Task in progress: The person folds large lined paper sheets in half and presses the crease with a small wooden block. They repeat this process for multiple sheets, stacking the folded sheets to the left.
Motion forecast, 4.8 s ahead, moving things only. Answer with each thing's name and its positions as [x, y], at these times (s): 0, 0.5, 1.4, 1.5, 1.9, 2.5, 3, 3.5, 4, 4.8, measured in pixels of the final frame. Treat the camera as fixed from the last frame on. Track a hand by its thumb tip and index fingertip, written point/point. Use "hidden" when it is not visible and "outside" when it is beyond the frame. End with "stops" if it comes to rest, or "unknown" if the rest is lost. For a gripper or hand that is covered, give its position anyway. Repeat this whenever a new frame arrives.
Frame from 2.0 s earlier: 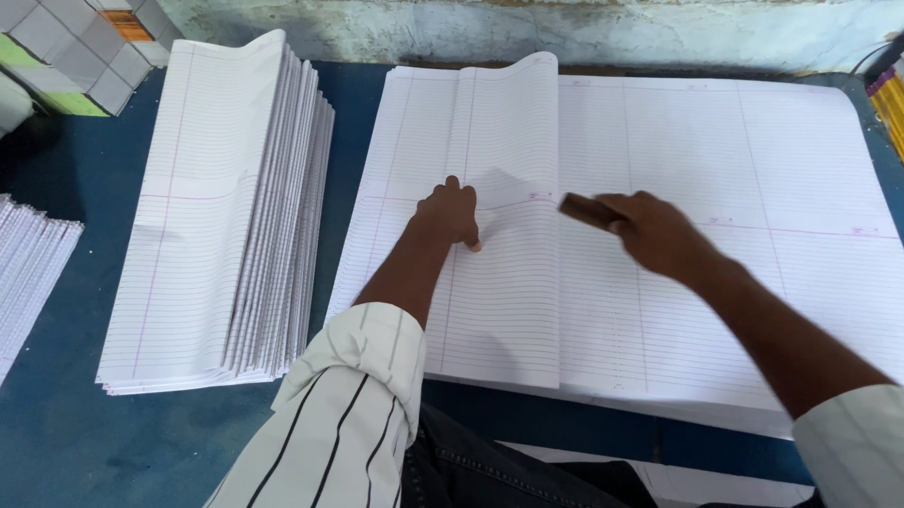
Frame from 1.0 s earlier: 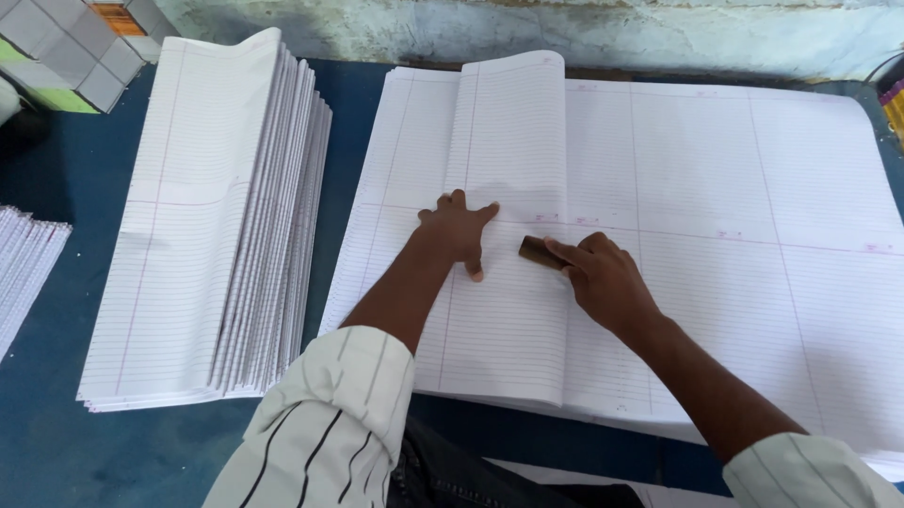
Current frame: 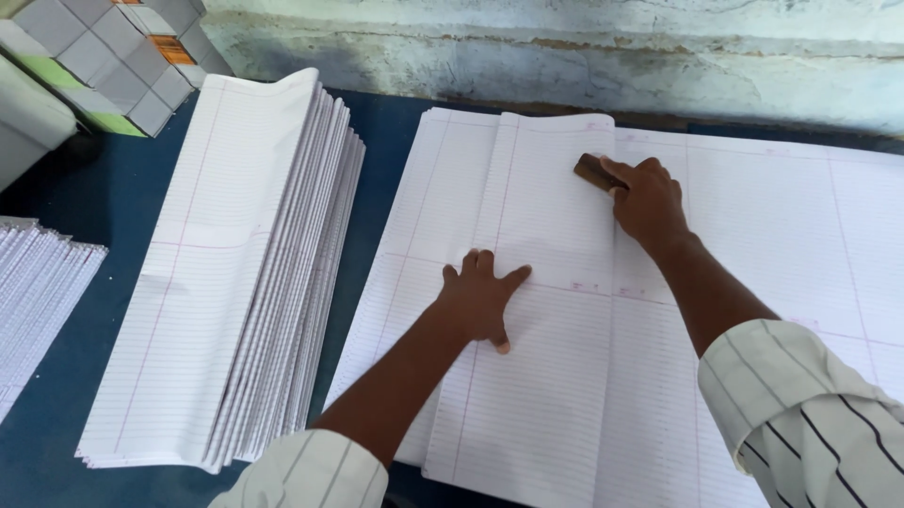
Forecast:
small wooden block: [600, 174] [609, 129] [604, 171] [599, 183] [593, 232] [588, 310] [581, 371] [580, 445] [585, 485] outside
left hand: [502, 356]/[524, 270] [503, 356]/[525, 269] [501, 354]/[523, 269] [502, 352]/[522, 268] [502, 350]/[511, 268] [507, 341]/[483, 301] [504, 334]/[482, 309] [506, 334]/[483, 310] [506, 333]/[480, 311] [504, 335]/[474, 312]
right hand: [615, 189]/[604, 160] [620, 148]/[616, 117] [617, 188]/[609, 160] [615, 200]/[606, 172] [610, 252]/[600, 219] [608, 330]/[592, 296] [604, 392]/[583, 353] [611, 461]/[573, 429] [616, 496]/[576, 468] outside

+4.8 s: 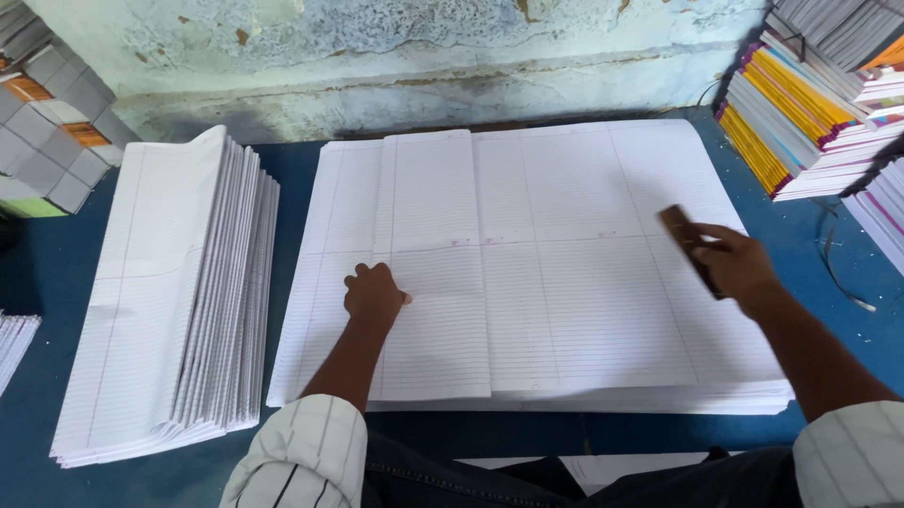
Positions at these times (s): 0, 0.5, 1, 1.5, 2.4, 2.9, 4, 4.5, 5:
small wooden block: [692, 250] [796, 296] [799, 322] hidden hidden hidden hidden hidden hidden
bunch of large lined paper sheets: [429, 254] [431, 254] [433, 255] [433, 252] [434, 255] [434, 250] [265, 193] [117, 267] [134, 281]
left hand: [412, 302]/[385, 290] [411, 304]/[383, 293] [413, 304]/[382, 292] [414, 301]/[385, 288] [417, 301]/[388, 279] [411, 278]/[380, 265] [222, 236]/[211, 215] [91, 306]/[74, 288] [112, 319]/[82, 298]
right hand: [695, 252]/[695, 226] [814, 302]/[814, 286] [825, 330]/[839, 317] [723, 243]/[741, 221] [470, 277]/[499, 267] [470, 266]/[478, 261] [294, 250]/[319, 213] [156, 349]/[192, 279] [150, 382]/[200, 308]

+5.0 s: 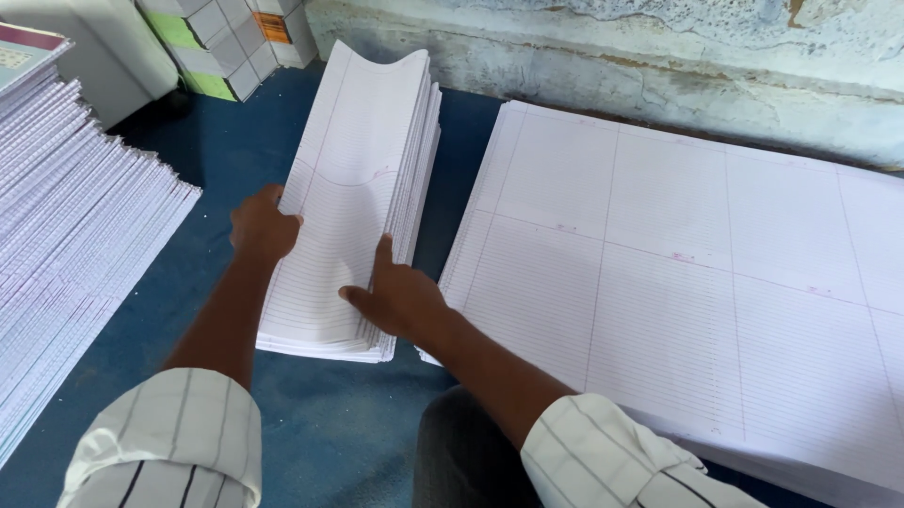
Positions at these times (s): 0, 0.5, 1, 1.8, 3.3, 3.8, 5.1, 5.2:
left hand: [299, 220]/[277, 192] [313, 228]/[273, 196] [443, 192]/[447, 183] [512, 281]/[509, 263] [510, 297]/[525, 216] [511, 295]/[526, 213] [552, 288]/[567, 271] [575, 300]/[592, 281]
right hand: [344, 294]/[393, 238] [358, 281]/[394, 233] [504, 265]/[516, 253] [527, 247]/[552, 200] [532, 195]/[560, 147] [534, 195]/[574, 145] [713, 316]/[716, 287] [735, 331]/[738, 300]

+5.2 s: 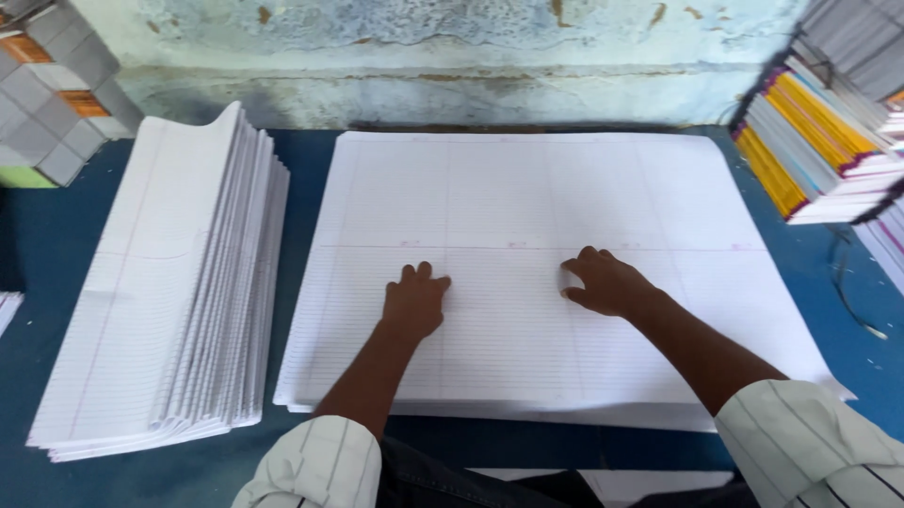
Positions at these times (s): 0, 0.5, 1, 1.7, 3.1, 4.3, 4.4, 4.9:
bunch of large lined paper sheets: [554, 248] [554, 248] [552, 252] [557, 255] [585, 257] [571, 254] stops
left hand: [428, 304]/[443, 282] [532, 323]/[553, 299] [616, 347]/[638, 331] [705, 411]/[696, 372] [714, 273]/[704, 280] [686, 221]/[691, 239] [686, 220]/[690, 238] [749, 233]/[699, 242]
right hand: [567, 295]/[567, 266] [690, 323]/[691, 295] [785, 351]/[799, 342] [807, 355]/[817, 356] [809, 403]/[798, 402] [806, 419]/[796, 416] stops

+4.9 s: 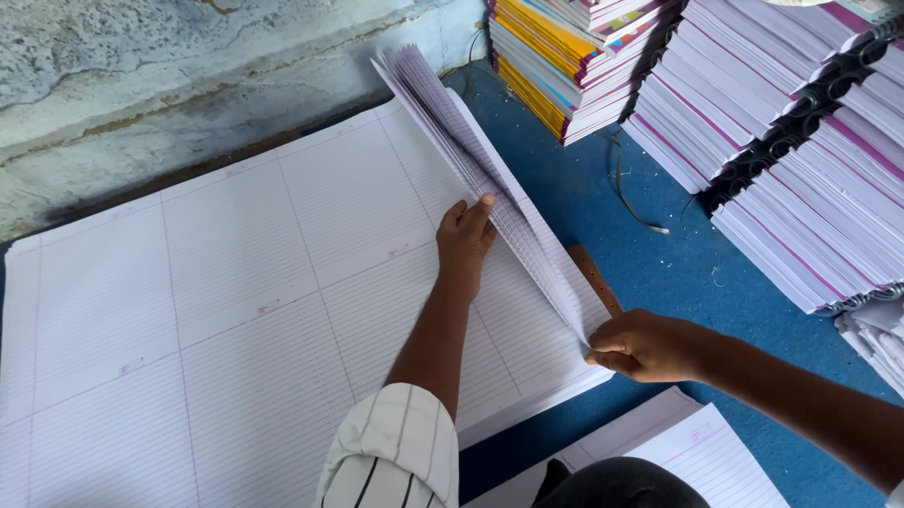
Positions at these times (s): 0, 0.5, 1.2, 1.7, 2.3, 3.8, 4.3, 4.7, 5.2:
left hand: [489, 195]/[470, 209] [501, 204]/[468, 208] [502, 233]/[484, 194] [512, 212]/[489, 202] [506, 216]/[497, 203] [499, 212]/[503, 219] [491, 218]/[493, 231] [488, 214]/[490, 231] [492, 206]/[451, 184]
right hand: [595, 366]/[587, 362] [598, 367]/[586, 362] [597, 367]/[587, 363] [597, 366]/[586, 362] [597, 366]/[588, 363] [590, 368]/[582, 365] [590, 367]/[586, 365] [561, 276]/[571, 277] [547, 211]/[550, 221]

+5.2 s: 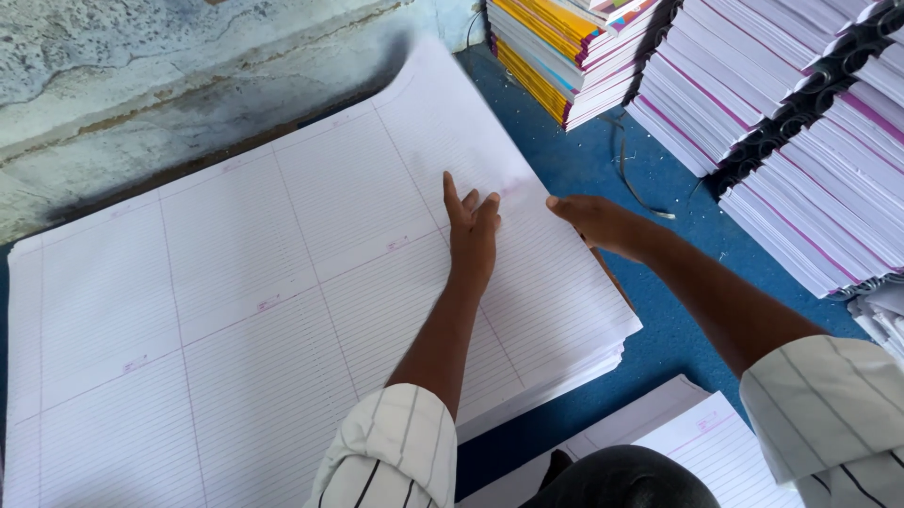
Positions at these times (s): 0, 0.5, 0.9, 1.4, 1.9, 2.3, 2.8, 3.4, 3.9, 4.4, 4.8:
bunch of large lined paper sheets: [319, 284] [320, 288] [322, 287] [318, 283] [319, 282] [319, 280] [319, 280] [320, 279] [301, 289] [280, 314] [262, 323]
left hand: [494, 196]/[451, 176] [580, 283]/[553, 226] [596, 375]/[562, 281] [598, 378]/[548, 278] [589, 372]/[557, 287] [592, 358]/[562, 289] [600, 361]/[562, 292] [512, 241]/[513, 243] [399, 209]/[399, 228] [298, 260]/[299, 272] [217, 328]/[215, 337]
right hand: [550, 201]/[552, 211] [555, 232]/[553, 219] [557, 224]/[554, 215] [559, 225]/[558, 208] [565, 237]/[559, 204] [558, 230]/[559, 212] [566, 228]/[564, 223] [527, 199]/[541, 207] [403, 245]/[428, 244] [306, 306]/[340, 308] [334, 288]/[355, 265]

